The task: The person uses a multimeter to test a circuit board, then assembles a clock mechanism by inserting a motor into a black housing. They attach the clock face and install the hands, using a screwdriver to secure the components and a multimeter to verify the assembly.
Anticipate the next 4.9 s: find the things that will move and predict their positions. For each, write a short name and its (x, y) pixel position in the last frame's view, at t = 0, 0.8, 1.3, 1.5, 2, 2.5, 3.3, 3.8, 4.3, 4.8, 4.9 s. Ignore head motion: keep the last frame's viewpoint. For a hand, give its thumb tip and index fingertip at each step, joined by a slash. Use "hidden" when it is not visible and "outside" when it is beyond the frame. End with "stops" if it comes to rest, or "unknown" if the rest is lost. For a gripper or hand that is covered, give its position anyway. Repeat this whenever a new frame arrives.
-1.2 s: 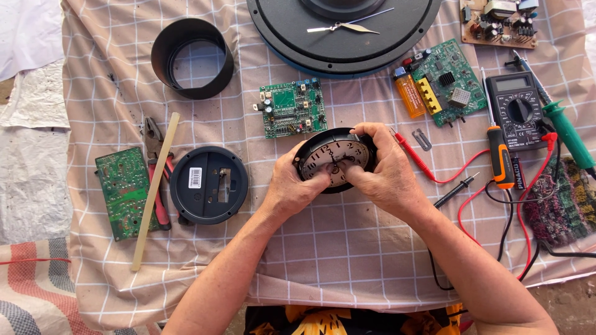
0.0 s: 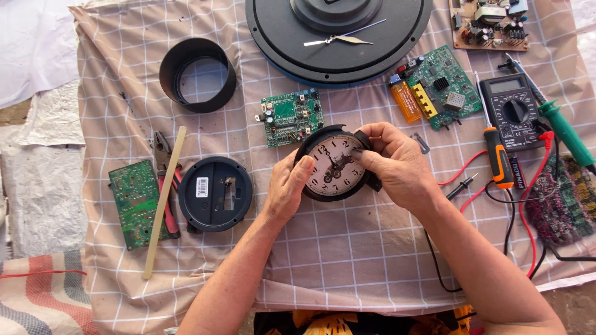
small round black clock with white dial: (332, 164) (332, 161) (333, 162) (331, 163) (333, 171) (342, 162) (362, 131) (350, 141) (318, 155) stops
left hand: (309, 158)/(316, 169) (288, 153)/(320, 141) (301, 162)/(318, 143) (300, 164)/(316, 155) (293, 161)/(301, 181) (303, 162)/(319, 149) (309, 158)/(313, 160) (318, 162)/(335, 151) (287, 150)/(314, 146) (305, 157)/(313, 153) (307, 158)/(315, 152)
right hand: (346, 153)/(352, 133) (350, 150)/(357, 139) (349, 152)/(356, 141) (350, 153)/(355, 139) (342, 171)/(344, 145) (352, 160)/(358, 134) (372, 133)/(388, 118) (356, 150)/(370, 132) (326, 177)/(316, 164) (317, 192)/(320, 162) (326, 185)/(332, 156)

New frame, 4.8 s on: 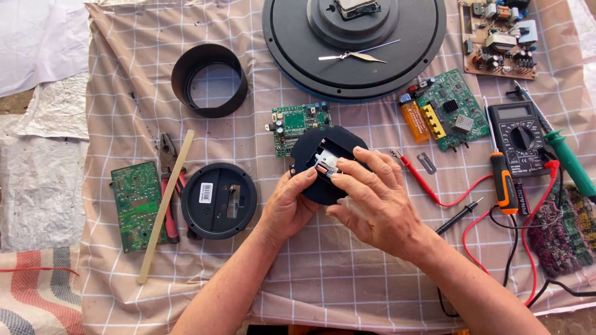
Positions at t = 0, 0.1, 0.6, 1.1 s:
right hand: (327, 205)/(332, 176) (336, 199)/(345, 171) (336, 192)/(340, 168) (324, 214)/(331, 171)

